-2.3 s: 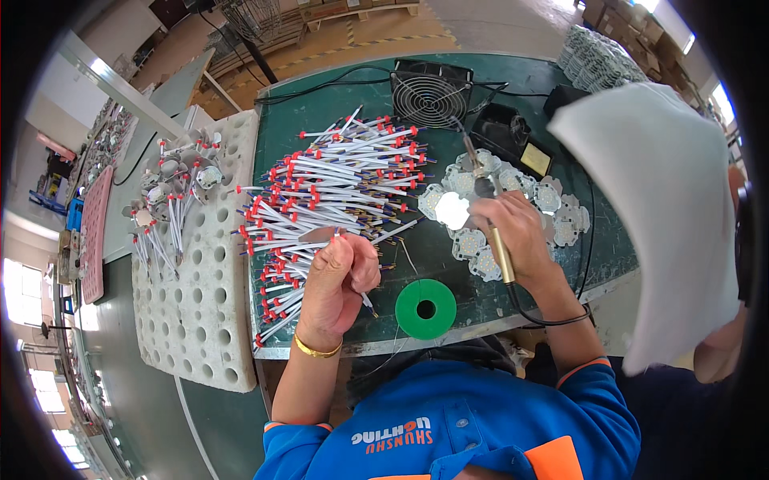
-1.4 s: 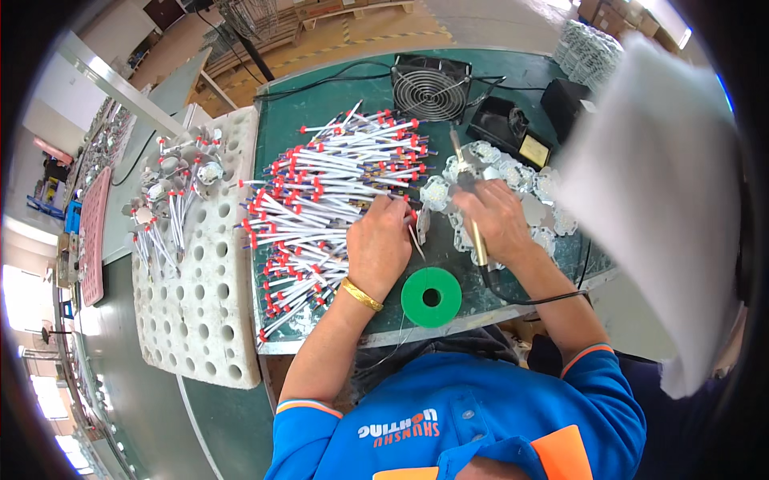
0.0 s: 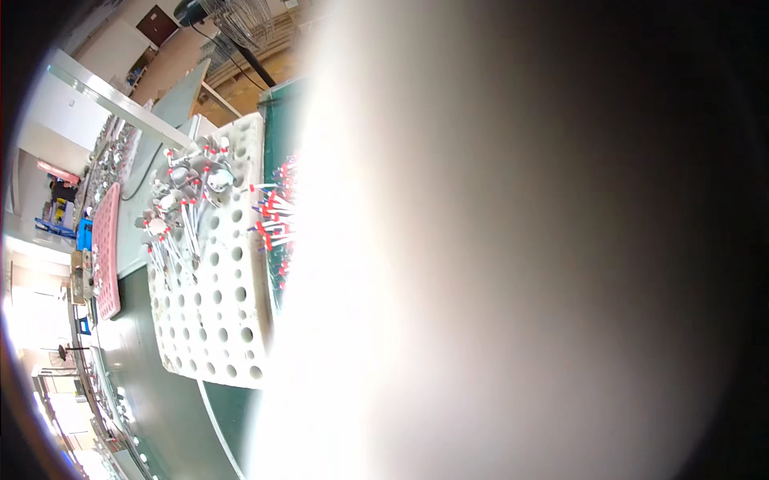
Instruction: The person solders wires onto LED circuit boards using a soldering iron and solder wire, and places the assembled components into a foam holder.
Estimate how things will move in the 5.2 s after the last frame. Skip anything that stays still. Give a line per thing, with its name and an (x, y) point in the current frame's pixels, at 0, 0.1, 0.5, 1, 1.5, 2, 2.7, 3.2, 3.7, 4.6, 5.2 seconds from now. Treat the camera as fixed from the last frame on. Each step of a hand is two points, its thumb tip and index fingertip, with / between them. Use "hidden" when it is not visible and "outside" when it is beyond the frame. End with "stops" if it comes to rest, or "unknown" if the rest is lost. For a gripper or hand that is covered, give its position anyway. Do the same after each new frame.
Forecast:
soldering iron: (497, 173) (499, 172) (493, 160) (486, 158) (491, 166) (496, 160) (487, 173) (495, 164) (488, 175) (519, 189) (508, 262)
LED board with attached wire: (364, 216) (359, 217) (359, 216) (373, 200) (364, 196) (374, 197) (377, 196) (375, 200) (387, 199) (344, 213) (344, 227)
white LED board: (450, 186) (450, 187) (443, 181) (438, 175) (458, 176) (462, 173) (455, 187) (462, 176) (456, 188) (414, 176) (419, 180)
white wire with red plug: hidden (405, 219) (401, 190) (419, 175) (421, 183) (436, 200) (434, 204) (429, 197) (430, 204) (391, 206) (394, 213)
left hand: (379, 230)/(370, 193) (400, 222)/(388, 172) (406, 199)/(399, 166) (426, 192)/(421, 167) (416, 182)/(428, 177) (433, 198)/(443, 194) (431, 199)/(441, 201) (436, 198)/(437, 191) (441, 206)/(437, 199) (405, 202)/(404, 200) (410, 209)/(408, 205)
right hand: (469, 186)/(474, 167) (472, 184)/(478, 165) (464, 175)/(476, 159) (460, 170)/(471, 154) (463, 176)/(480, 158) (466, 172)/(484, 152) (464, 185)/(475, 172) (470, 174)/(482, 159) (459, 188)/(472, 168) (507, 233)/(503, 192) (515, 294)/(505, 280)

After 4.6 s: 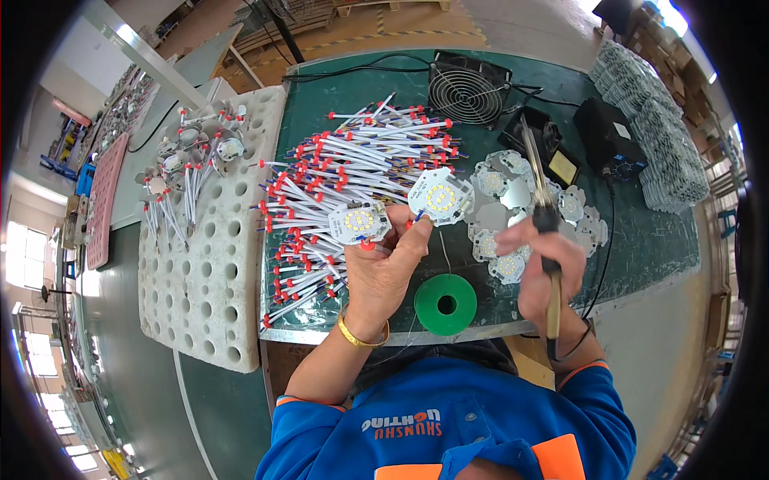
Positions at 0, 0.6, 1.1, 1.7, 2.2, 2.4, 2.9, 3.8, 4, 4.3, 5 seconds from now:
soldering iron: (548, 234) (521, 307) (512, 307) (529, 224) (525, 312) (517, 311) (508, 306) (506, 206) (497, 210) (499, 222) (507, 238)
LED board with attached wire: (359, 222) (358, 239) (357, 245) (374, 217) (359, 239) (358, 242) (358, 243) (387, 215) (377, 212) (379, 217) (374, 230)
white LED board: (440, 197) (446, 203) (446, 206) (457, 204) (450, 212) (451, 213) (449, 212) (471, 225) (467, 228) (466, 224) (472, 236)
white wire with red plug: (411, 224) (414, 234) (414, 238) (423, 227) (415, 239) (415, 241) (414, 240) (437, 234) hidden hidden hidden
left hand: (426, 223)/(424, 220) (431, 233)/(430, 227) (429, 236)/(426, 226) (437, 229)/(436, 229) (431, 241)/(428, 234) (432, 241)/(429, 237) (430, 240)/(428, 233) (447, 238)/(449, 231) (438, 228)/(446, 221) (435, 231)/(446, 216) (444, 237)/(451, 221)
right hand: (526, 277)/(530, 234) (522, 339)/(515, 325) (511, 324)/(503, 324) (527, 252)/(527, 235) (529, 327)/(517, 327) (523, 324)/(510, 323) (515, 321)/(501, 318) (481, 224)/(492, 204) (482, 226)/(488, 211) (478, 226)/(488, 222) (472, 243)/(495, 242)

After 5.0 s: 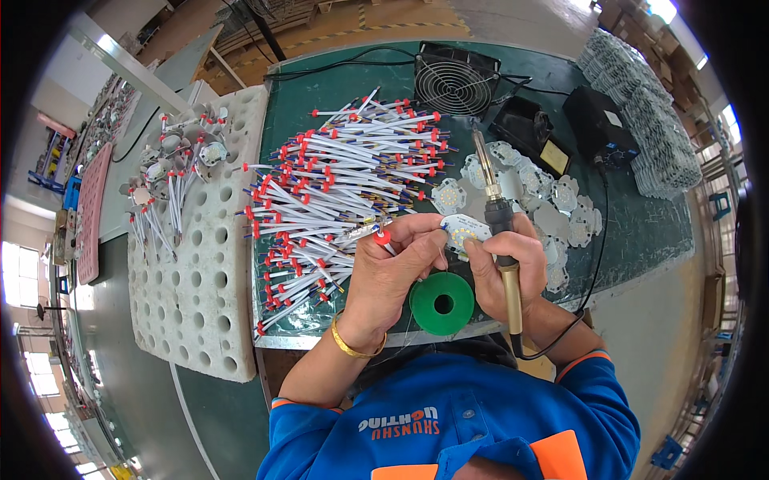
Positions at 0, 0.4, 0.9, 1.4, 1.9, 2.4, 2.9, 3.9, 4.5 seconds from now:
soldering iron: (502, 234) (512, 240) (535, 264) (522, 307) (516, 307) (519, 272) (484, 231) (514, 226) (491, 219)
LED board with attached wire: (364, 232) (366, 242) (351, 248) (349, 266) (350, 266) (350, 236) (365, 226) (301, 217) (335, 253)
white LED board: (466, 234) (474, 238) (457, 239) (456, 254) (456, 254) (450, 248) (459, 246) (305, 230) (342, 238)
left hand: (437, 236)/(443, 218) (446, 242)/(453, 225) (429, 245)/(428, 227) (426, 263)/(426, 244) (428, 263)/(426, 245) (423, 247)/(430, 240) (432, 240)/(441, 237) (322, 227)/(369, 238) (369, 250)/(362, 248)
right hand: (466, 241)/(491, 239) (471, 248)/(503, 246) (515, 318)/(531, 281) (525, 322)/(517, 326) (520, 323)/(510, 328) (514, 285)/(512, 277) (466, 244)/(477, 228) (498, 241)/(504, 227) (479, 253)/(482, 227)

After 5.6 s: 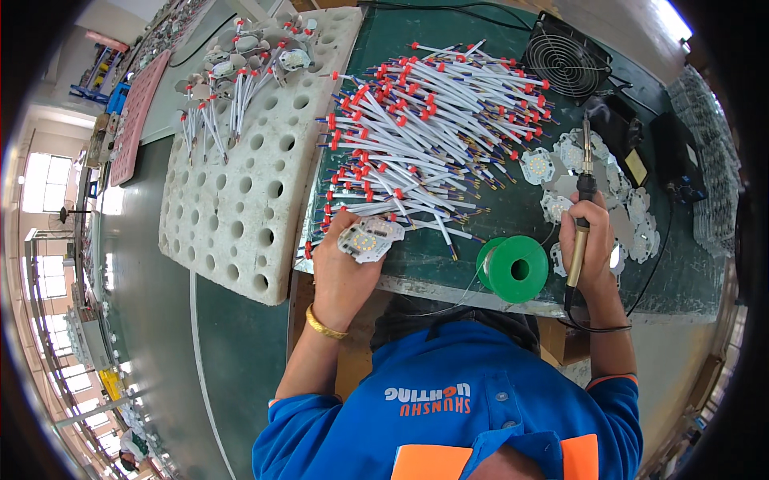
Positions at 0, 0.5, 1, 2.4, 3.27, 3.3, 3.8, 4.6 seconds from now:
soldering iron: (585, 204) (581, 186) (587, 172) (602, 183) (583, 179) (584, 180) (635, 270) (587, 312)
LED board with attached wire: (368, 239) (354, 128) (478, 149) (470, 160) (467, 168) (467, 168) (435, 187) (440, 200)
white LED board: (383, 229) (353, 149) (503, 138) (510, 136) (511, 152) (511, 152) (482, 155) (487, 165)
white wire with red plug: hidden (389, 153) (507, 159) (504, 171) (498, 184) (498, 184) (481, 199) (486, 209)
white LED board: (560, 206) (548, 195) (564, 186) (583, 185) (559, 195) (559, 195) (548, 190) (558, 200)
white wire with red plug: (415, 226) (423, 150) (518, 190) (534, 189) (520, 198) (521, 198) (506, 204) (513, 215)
left hand: (382, 239)/(371, 220) (425, 150)/(427, 143) (536, 173)/(531, 156) (533, 189)/(537, 180) (526, 208)/(516, 192) (526, 210)/(517, 193) (518, 213)/(506, 200) (526, 222)/(515, 211)
right hand: (565, 212)/(575, 207) (554, 198)/(573, 186) (564, 182)/(583, 168) (576, 182)/(600, 172) (554, 195)/(575, 171) (553, 196)/(575, 171) (612, 348)/(618, 283) (585, 344)/(581, 328)

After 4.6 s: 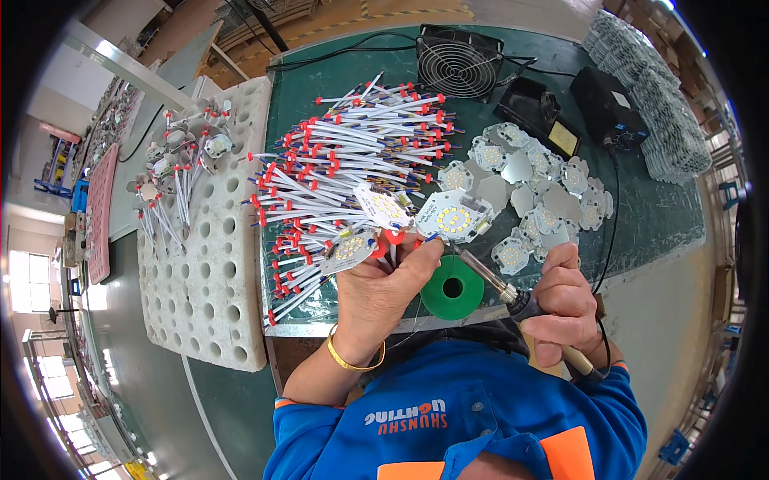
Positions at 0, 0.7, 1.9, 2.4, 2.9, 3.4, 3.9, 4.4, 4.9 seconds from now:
soldering iron: (526, 308) (510, 307) (493, 200) (498, 201) (531, 236) (544, 304) (532, 299) (542, 259) (499, 215)
LED board with attached wire: (348, 252) (350, 248) (366, 215) (379, 210) (359, 218) (372, 232) (374, 232) (378, 212) (381, 203)
white LED board: (383, 206) (384, 203) (395, 189) (404, 190) (392, 190) (410, 204) (411, 204) (408, 188) (410, 183)
white wire with red plug: (393, 246) (393, 242) (403, 223) (413, 221) (398, 227) (410, 243) (410, 244) (411, 226) (414, 220)
white LED board: (453, 217) (449, 208) (460, 215) (464, 216) (456, 229) (470, 247) (471, 249) (466, 235) (471, 234)
white wire with red plug: (421, 244) (419, 238) (433, 220) hidden hidden hidden hidden hidden hidden
left hand: (435, 246)/(423, 239) (432, 239)/(424, 237) (426, 221)/(433, 208) (433, 224)/(438, 209) (428, 236)/(433, 215) (440, 253)/(448, 239) (441, 253)/(448, 239) (438, 235)/(445, 219) (445, 225)/(454, 224)
right hand: (535, 339)/(524, 326) (516, 316)/(505, 322) (471, 215)/(482, 207) (467, 221)/(486, 216) (509, 293)/(523, 258) (546, 318)/(539, 324) (537, 316)/(527, 320) (542, 280)/(538, 267) (484, 231)/(496, 216)

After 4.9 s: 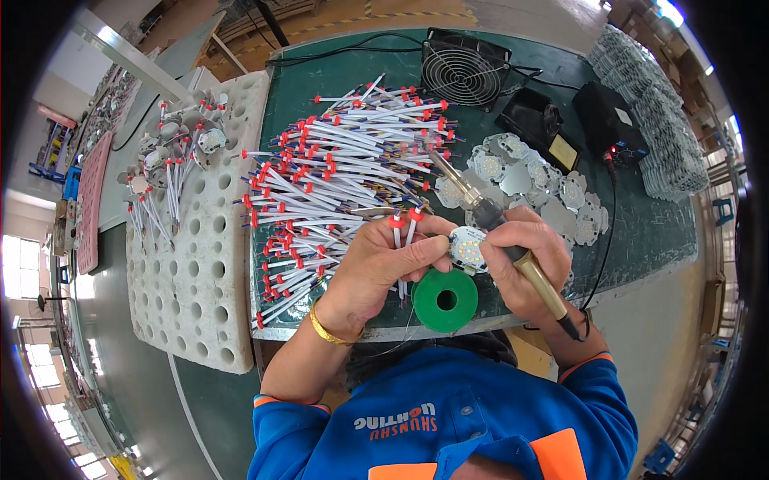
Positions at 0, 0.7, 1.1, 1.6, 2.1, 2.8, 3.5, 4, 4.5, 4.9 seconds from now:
soldering iron: (499, 230) (520, 203) (499, 201) (514, 189) (524, 194) (545, 193) (541, 203) (520, 186) (497, 187) (508, 189)
LED board with attached wire: (377, 211) (344, 215) (235, 268) (129, 193) hidden hidden hidden hidden hidden hidden
white LED board: (408, 192) (380, 192) (250, 234) (142, 176) hidden hidden hidden hidden hidden hidden
white wire with red plug: (411, 230) (316, 255) (267, 268) hidden hidden hidden hidden hidden hidden hidden
white LED board: (469, 248) (419, 219) (287, 234) (159, 168) hidden hidden hidden hidden hidden hidden
white wire with red plug: hidden (391, 234) (284, 264) hidden hidden hidden hidden hidden hidden hidden
white LED board: hidden hidden hidden hidden (503, 198) (506, 205) (500, 214) (487, 207) (471, 213) (477, 206)
white wire with red plug: hidden hidden hidden (286, 303) (286, 303) (286, 303) (330, 273) (350, 187) (429, 204) (429, 204)
left hand: (443, 238)/(451, 236) (380, 207)/(400, 244) (278, 271)/(293, 259) (166, 194)/(168, 185) (170, 203)/(158, 214) (168, 227)/(150, 217) (317, 278)/(320, 272) (347, 194)/(345, 186) (442, 205)/(442, 191) (435, 204)/(441, 192)
right hand: (481, 245)/(496, 232) (496, 215)/(509, 200) (495, 220)/(492, 200) (507, 202)/(502, 190) (513, 200)/(511, 197) (516, 202)/(532, 194) (503, 216)/(525, 205) (494, 204)/(510, 189) (469, 213)/(483, 188) (481, 214)/(492, 192)

